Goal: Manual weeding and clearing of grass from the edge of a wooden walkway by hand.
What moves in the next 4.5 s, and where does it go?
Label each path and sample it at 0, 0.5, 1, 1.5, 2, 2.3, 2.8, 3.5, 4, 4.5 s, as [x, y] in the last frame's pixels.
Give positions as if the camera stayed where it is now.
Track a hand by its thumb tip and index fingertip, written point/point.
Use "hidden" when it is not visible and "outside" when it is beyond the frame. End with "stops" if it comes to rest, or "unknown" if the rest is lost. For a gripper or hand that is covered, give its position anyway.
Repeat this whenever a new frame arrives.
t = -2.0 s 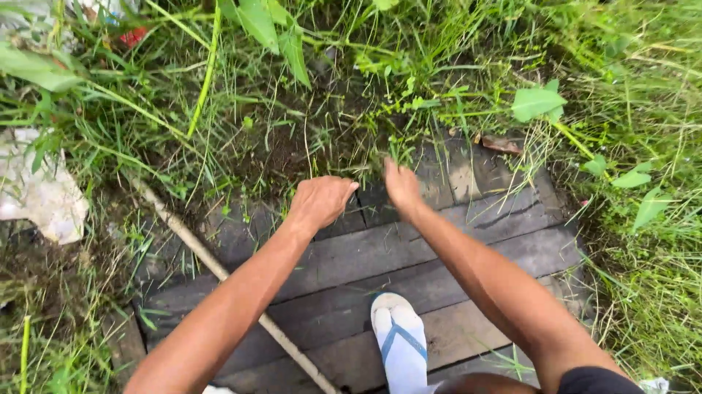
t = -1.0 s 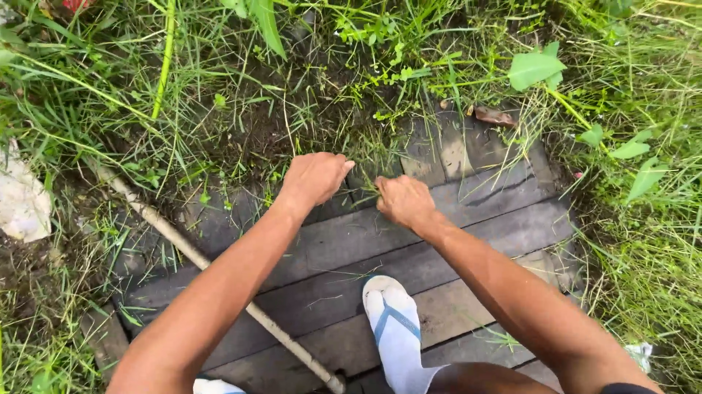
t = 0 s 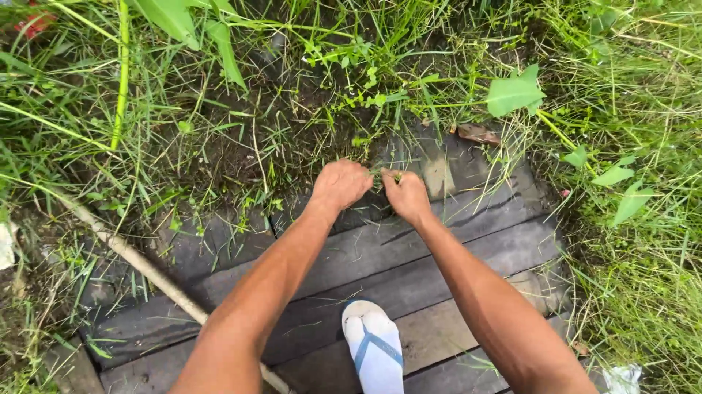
bunch of green grass: [382, 174] [250, 203] outside outside hidden hidden hidden hidden hidden hidden
bunch of thin grass blades: hidden hidden hidden hidden hidden hidden [268, 120] [264, 143] [272, 152] [245, 157]
left hand: [368, 180]/[356, 186] [236, 218]/[228, 232] outside outside [101, 327]/[108, 308] [242, 216]/[235, 209] [265, 137]/[266, 143] [239, 184]/[250, 197] [264, 164]/[272, 166] [233, 168]/[248, 170]
right hand: [383, 172]/[382, 181] [243, 203]/[252, 215] outside outside [153, 280]/[163, 279] [309, 182]/[307, 178] [275, 121]/[270, 103] [279, 148]/[285, 165] [315, 135]/[335, 120] [330, 141]/[330, 158]

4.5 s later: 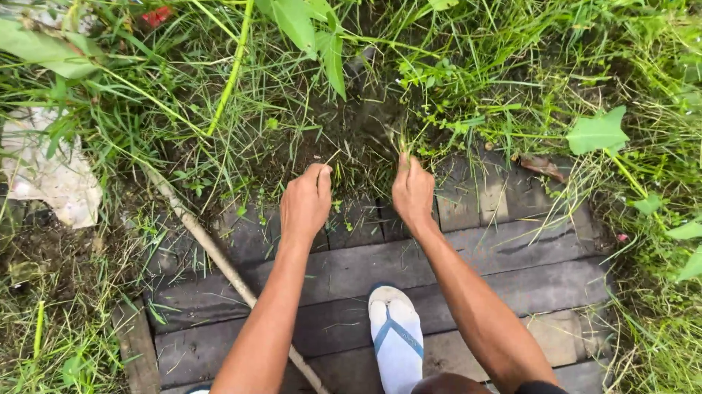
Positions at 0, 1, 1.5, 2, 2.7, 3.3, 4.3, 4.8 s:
bunch of thin grass blades: [332, 162] outside hidden hidden hidden hidden hidden hidden
leafy weed sprig: hidden hidden hidden hidden hidden [407, 194] [409, 177] [394, 182]
left hand: [322, 171]/[330, 174] outside/[2, 351] outside/[3, 381] [307, 218]/[311, 205] [374, 184]/[376, 174] [394, 193]/[399, 193] [379, 194]/[376, 195] [365, 197]/[361, 203]
right hand: [406, 157]/[401, 172] [20, 325]/[56, 323] [33, 343]/[28, 341] [393, 202]/[386, 194] [429, 146]/[450, 126] [412, 207]/[410, 209] [433, 148]/[453, 162] [413, 200]/[416, 214]

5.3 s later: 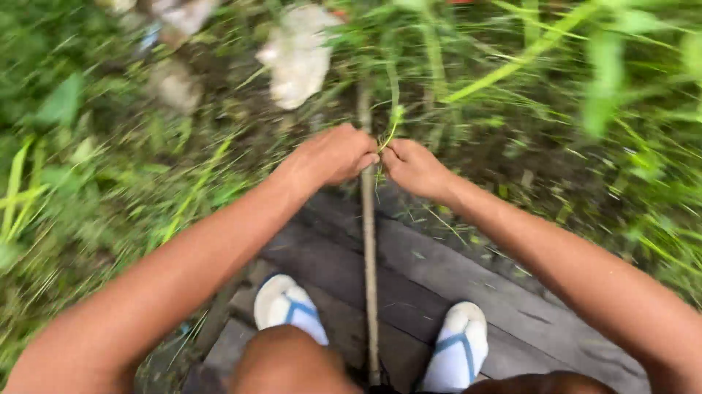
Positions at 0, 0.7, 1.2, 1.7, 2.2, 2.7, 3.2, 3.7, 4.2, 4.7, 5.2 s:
small green grass tuft: hidden hidden hidden hidden hidden hidden hidden hidden hidden [560, 239] [518, 208]
left hand: [375, 156]/[361, 164] [266, 174]/[258, 167] [514, 214]/[500, 211] [537, 225]/[529, 222] [550, 218]/[537, 222] [555, 233]/[543, 238] [549, 232]/[537, 236] [547, 231]/[532, 235] [545, 230]/[531, 234] [487, 210]/[476, 207] [510, 219]/[491, 228]
right hand: [382, 149]/[387, 168] [299, 155]/[300, 160] [577, 234]/[577, 246] [523, 247]/[519, 261] [563, 218]/[554, 228] [581, 247]/[580, 258] [620, 268]/[613, 275] [622, 259]/[623, 259] [577, 252]/[566, 261] [553, 248]/[540, 264] [514, 213]/[494, 226]

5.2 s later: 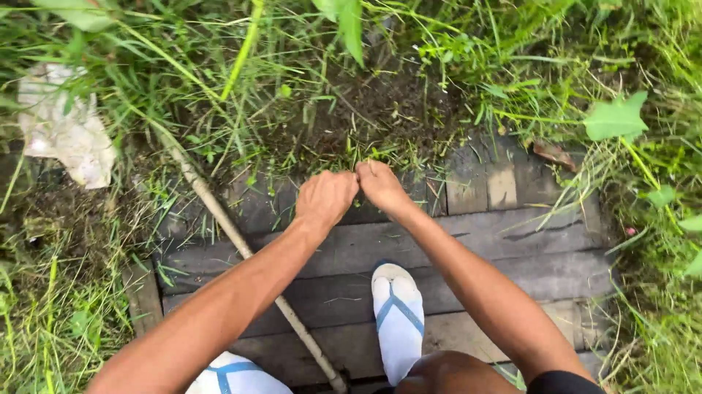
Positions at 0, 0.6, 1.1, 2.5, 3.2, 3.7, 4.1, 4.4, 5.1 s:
small green grass tuft: [360, 160] [29, 306] hidden hidden hidden hidden hidden hidden hidden
bunch of green grass: hidden hidden hidden hidden hidden hidden hidden [228, 141] [340, 170]
left hand: [350, 180]/[342, 196] outside [49, 287]/[52, 295] [246, 141]/[242, 142] [235, 212]/[232, 222] [123, 241]/[126, 252] [179, 207]/[162, 187] [218, 198]/[212, 184] [257, 159]/[258, 146]
right hand: [365, 164]/[356, 186] [65, 305]/[89, 290] [83, 267]/[102, 252] [294, 140]/[291, 141] [295, 152]/[293, 168] [147, 255]/[162, 254] [234, 176]/[224, 158] [231, 167]/[243, 167] [351, 185]/[365, 189]

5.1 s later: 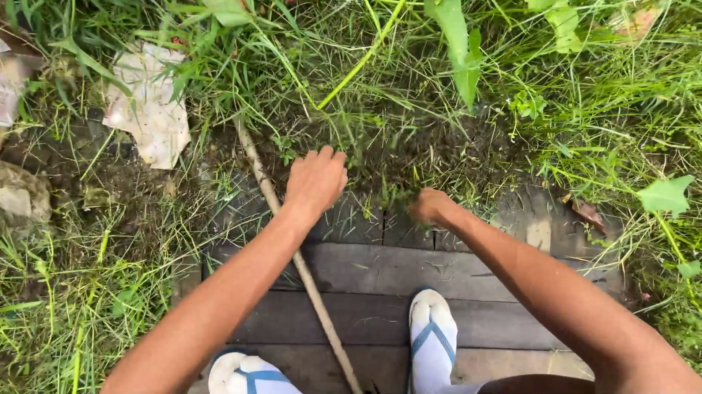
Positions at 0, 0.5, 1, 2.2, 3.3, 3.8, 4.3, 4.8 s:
bunch of green grass: [397, 195] [369, 118] [349, 153] hidden hidden hidden hidden hidden
left hand: [339, 173]/[340, 161] [363, 131]/[357, 134] [338, 162]/[335, 171] [234, 197]/[228, 172] [236, 201]/[229, 212] [222, 207]/[223, 194] [105, 315]/[101, 327] [171, 276]/[163, 282]
right hand: [407, 210]/[418, 217] [366, 141]/[375, 117] [361, 168]/[364, 170] [306, 183]/[310, 176] [201, 117]/[216, 133] [225, 192]/[237, 200] [138, 296]/[140, 293] [221, 261]/[216, 256]

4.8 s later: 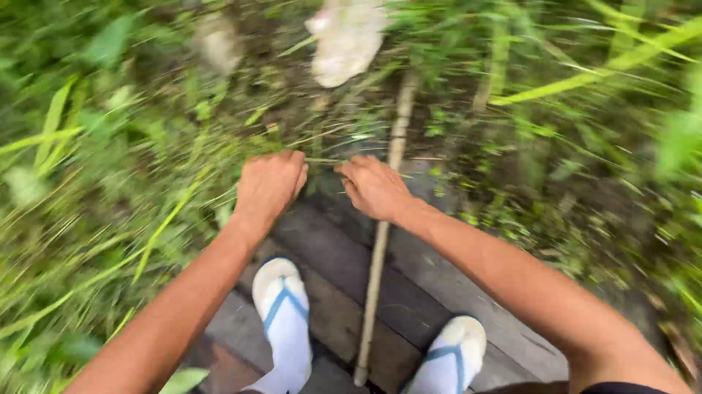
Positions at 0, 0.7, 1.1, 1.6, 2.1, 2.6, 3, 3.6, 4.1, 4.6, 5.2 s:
bunch of long grass strands: hidden hidden [492, 170] [442, 212] [492, 186] [475, 198] [473, 209] [463, 196] [469, 154] [445, 168] [377, 167]
small leafy weed: hidden hidden hidden hidden hidden hidden hidden hidden hidden [480, 219] [450, 185]
left hand: [303, 169]/[294, 170] [599, 193]/[630, 151] [480, 190]/[473, 214] [437, 227]/[432, 251] [501, 197]/[486, 201] [478, 201]/[470, 213] [479, 223]/[464, 223] [454, 186]/[454, 189] [465, 172]/[471, 163] [450, 178]/[438, 175] [406, 181]/[401, 186]
right hand: [345, 181]/[342, 175] [574, 235]/[571, 224] [573, 233]/[567, 220] [520, 173]/[495, 173] [535, 234]/[528, 233] [499, 216]/[479, 223] [489, 259]/[477, 266] [486, 211]/[479, 222] [481, 186]/[483, 173] [491, 223]/[480, 218] [458, 193]/[454, 198]

